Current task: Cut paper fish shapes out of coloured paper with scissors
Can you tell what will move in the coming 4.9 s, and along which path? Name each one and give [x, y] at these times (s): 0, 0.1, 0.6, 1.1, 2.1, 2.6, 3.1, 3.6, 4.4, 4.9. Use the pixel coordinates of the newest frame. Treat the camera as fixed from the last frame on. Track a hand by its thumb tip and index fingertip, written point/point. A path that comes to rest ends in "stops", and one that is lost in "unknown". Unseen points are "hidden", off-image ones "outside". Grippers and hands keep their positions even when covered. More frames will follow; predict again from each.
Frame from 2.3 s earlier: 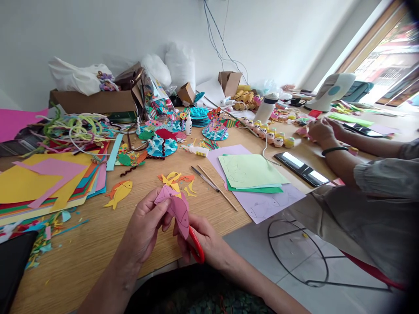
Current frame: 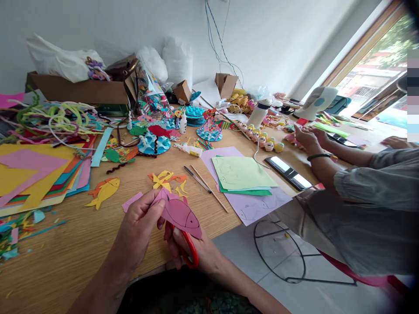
red-handled scissors: [187, 242] [187, 242] [186, 241] [185, 241] [187, 246] [190, 253] [193, 256] [195, 252] [174, 179] [189, 159]
pink paper fish: [179, 215] [179, 215] [180, 213] [180, 214] [179, 220] [179, 224] [181, 225] [182, 223] [163, 215] [147, 180]
left hand: [166, 200]/[166, 212] [167, 200]/[166, 213] [167, 201]/[165, 213] [168, 201]/[166, 214] [172, 205]/[164, 218] [172, 206]/[164, 220] [175, 205]/[165, 219] [177, 202]/[169, 216] [165, 201]/[159, 207] [125, 178]/[132, 182]
right hand: [174, 228]/[160, 241] [175, 228]/[159, 241] [172, 225]/[158, 241] [167, 224]/[163, 244] [166, 230]/[159, 243] [168, 231]/[158, 243] [167, 231]/[162, 244] [171, 222]/[165, 238] [162, 194]/[170, 186] [170, 165]/[178, 163]

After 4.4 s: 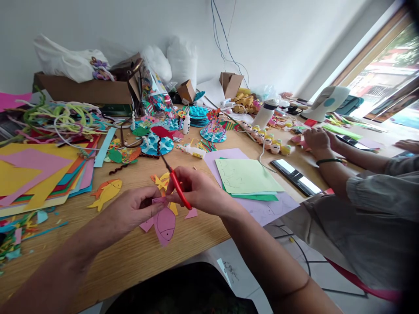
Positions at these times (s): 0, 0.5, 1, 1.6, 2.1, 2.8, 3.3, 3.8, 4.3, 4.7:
red-handled scissors: [176, 183] [192, 164] [173, 178] [166, 182] [164, 226] [165, 228] [165, 229] [167, 229] [168, 231] [168, 233]
pink paper fish: [164, 222] [149, 185] [114, 200] [109, 200] [98, 199] [104, 200] [106, 200] stops
left hand: [167, 206]/[161, 212] [126, 182]/[133, 186] [144, 188]/[144, 195] [146, 191]/[145, 193] [141, 186]/[140, 190] [146, 189]/[148, 193] [145, 190]/[147, 192] [149, 192]/[148, 193] [149, 195]/[151, 198] [148, 196]/[150, 200]
right hand: [163, 199]/[172, 191] [172, 170]/[181, 167] [149, 185]/[162, 181] [141, 196]/[155, 187] [148, 224]/[159, 236] [144, 225]/[161, 237] [143, 226]/[161, 238] [146, 229]/[162, 239] [147, 229]/[167, 240] [148, 231]/[168, 241]

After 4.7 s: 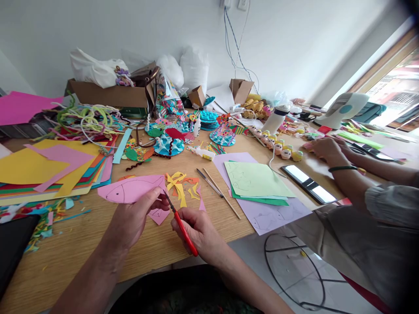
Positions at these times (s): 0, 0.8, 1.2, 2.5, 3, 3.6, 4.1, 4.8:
red-handled scissors: [182, 224] [184, 226] [184, 227] [184, 228] [184, 229] [184, 229] [185, 227] [194, 221]
pink paper fish: [132, 190] [134, 191] [136, 191] [140, 191] [141, 192] [142, 190] [144, 188] [155, 202]
left hand: [165, 189]/[167, 193] [166, 193]/[168, 198] [165, 196]/[169, 201] [163, 195]/[166, 200] [164, 197]/[166, 202] [163, 197]/[168, 206] [165, 193]/[167, 200] [167, 198]/[167, 204]
right hand: [165, 220]/[181, 233] [167, 220]/[180, 234] [169, 224]/[181, 237] [169, 225]/[184, 237] [169, 225]/[184, 237] [169, 224]/[186, 236] [174, 222]/[189, 234] [186, 221]/[201, 228]

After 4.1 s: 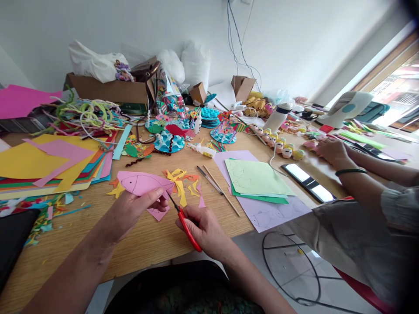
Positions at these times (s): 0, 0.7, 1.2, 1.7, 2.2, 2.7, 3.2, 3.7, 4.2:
red-handled scissors: [185, 223] [194, 218] [196, 215] [196, 217] [196, 217] [196, 219] [197, 219] [197, 220] [196, 222]
pink paper fish: [144, 184] [155, 198] [156, 200] [163, 205] [167, 207] [173, 212] [173, 213] [173, 213] [172, 216]
left hand: [165, 189]/[167, 196] [167, 194]/[167, 201] [171, 183]/[164, 189] [176, 186]/[171, 191] [180, 187]/[176, 193] [182, 189]/[182, 194] [182, 188]/[178, 198] [181, 189]/[178, 199] [184, 192]/[175, 203]
right hand: [174, 219]/[189, 230] [186, 217]/[200, 225] [182, 213]/[194, 224] [186, 213]/[188, 226] [185, 212]/[189, 225] [184, 215]/[186, 226] [183, 215]/[186, 227] [182, 217]/[189, 228] [183, 217]/[192, 229]

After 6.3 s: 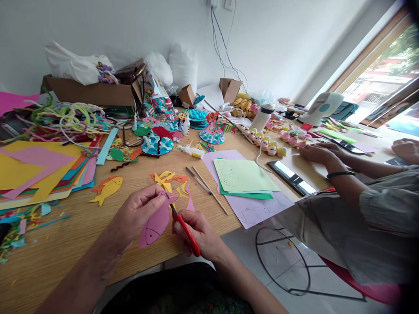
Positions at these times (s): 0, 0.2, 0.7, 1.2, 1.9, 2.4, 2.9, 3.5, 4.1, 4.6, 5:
red-handled scissors: [184, 227] [183, 227] [184, 230] [183, 232] [184, 232] [185, 230] [185, 229] [190, 221] [197, 188] [177, 183] [193, 165]
pink paper fish: [156, 222] [155, 223] [152, 228] [148, 230] [146, 232] [149, 230] [148, 232] [153, 219] [155, 216] [149, 206] [149, 160]
left hand: [171, 195]/[164, 208] [171, 196]/[163, 208] [169, 198]/[160, 211] [167, 201]/[159, 215] [168, 203]/[165, 213] [170, 202]/[166, 212] [172, 204]/[165, 214] [177, 198]/[170, 205] [174, 204]/[163, 210] unknown
right hand: [167, 225]/[180, 235] [167, 224]/[180, 235] [168, 226]/[180, 236] [167, 227]/[181, 238] [168, 228]/[181, 238] [169, 227]/[183, 237] [172, 227]/[185, 237] [177, 219]/[187, 230] [178, 205]/[190, 195] [168, 191]/[176, 187] [171, 170]/[181, 168]

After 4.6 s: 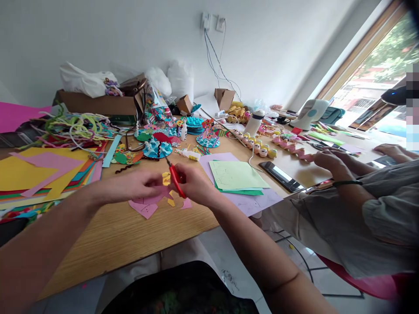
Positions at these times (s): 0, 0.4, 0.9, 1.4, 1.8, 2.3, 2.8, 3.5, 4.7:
red-handled scissors: [175, 178] [188, 162] [174, 177] [169, 177] [164, 214] [164, 216] [163, 217] stops
pink paper fish: [152, 197] [152, 157] [139, 169] [143, 166] [128, 165] [132, 168] [133, 169] [137, 170] [141, 173]
right hand: [167, 185]/[174, 181] [170, 166]/[178, 165] [155, 183]/[165, 181] [151, 183]/[161, 184] [154, 210]/[159, 221] [146, 209]/[161, 221] [147, 212]/[162, 223] [149, 213]/[166, 224] [151, 215]/[167, 227]

